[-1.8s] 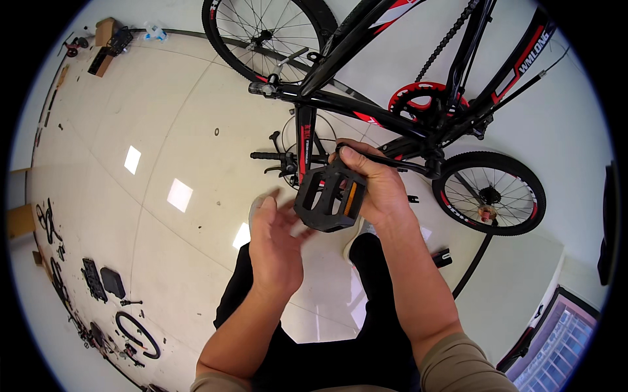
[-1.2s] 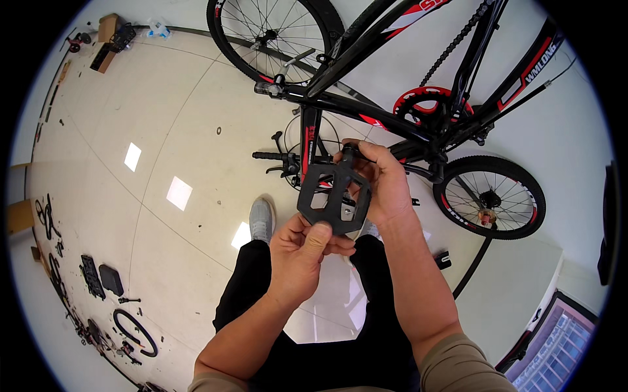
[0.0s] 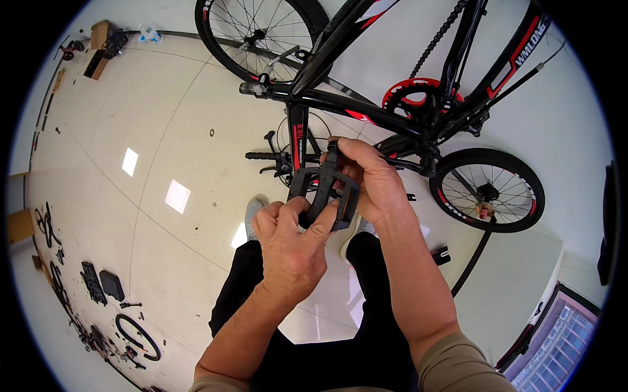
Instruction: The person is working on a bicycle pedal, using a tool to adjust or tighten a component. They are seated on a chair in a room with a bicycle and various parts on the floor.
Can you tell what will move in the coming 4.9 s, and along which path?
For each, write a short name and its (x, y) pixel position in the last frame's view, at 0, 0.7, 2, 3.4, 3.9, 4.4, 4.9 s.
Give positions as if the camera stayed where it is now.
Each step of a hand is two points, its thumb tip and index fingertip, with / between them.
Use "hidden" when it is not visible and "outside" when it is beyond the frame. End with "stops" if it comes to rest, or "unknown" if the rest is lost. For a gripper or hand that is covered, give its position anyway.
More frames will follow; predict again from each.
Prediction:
left hand: (324, 231)/(336, 205) (328, 222)/(336, 194) (327, 229)/(327, 206) (332, 231)/(328, 208) (316, 227)/(288, 187) (294, 217)/(308, 191) (333, 233)/(324, 195)

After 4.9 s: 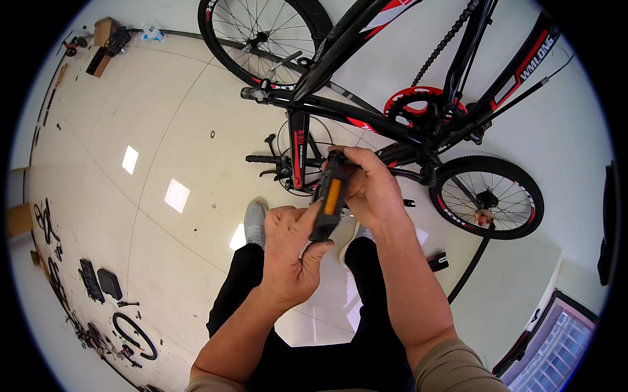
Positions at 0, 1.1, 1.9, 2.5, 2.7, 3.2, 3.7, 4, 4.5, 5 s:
black bicycle pedal with orange reflectors: (330, 198) (324, 201) (322, 202) (329, 204) (327, 205) (321, 206) (314, 194) (307, 193) (307, 197) (313, 201)
left hand: (331, 240)/(322, 202) (323, 236)/(323, 207) (318, 238)/(313, 203) (331, 243)/(323, 212) (327, 241)/(323, 215) (313, 232)/(286, 189) (270, 221)/(305, 206) (271, 221)/(290, 203) (295, 224)/(303, 203) (278, 215)/(302, 211)

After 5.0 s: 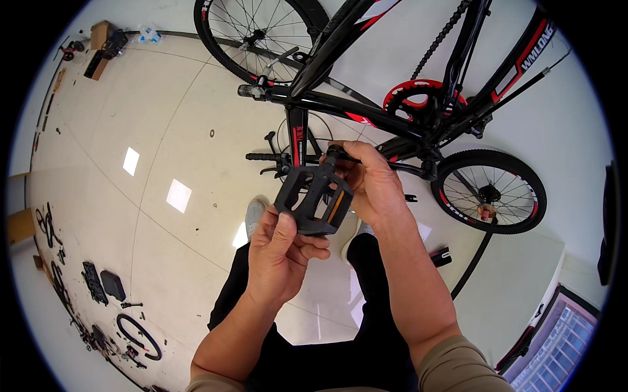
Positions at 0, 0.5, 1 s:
left hand: (279, 212)/(304, 207) (287, 216)/(328, 219) (283, 216)/(323, 214)
right hand: (350, 142)/(335, 146) (350, 142)/(334, 147) (339, 153)/(334, 145)

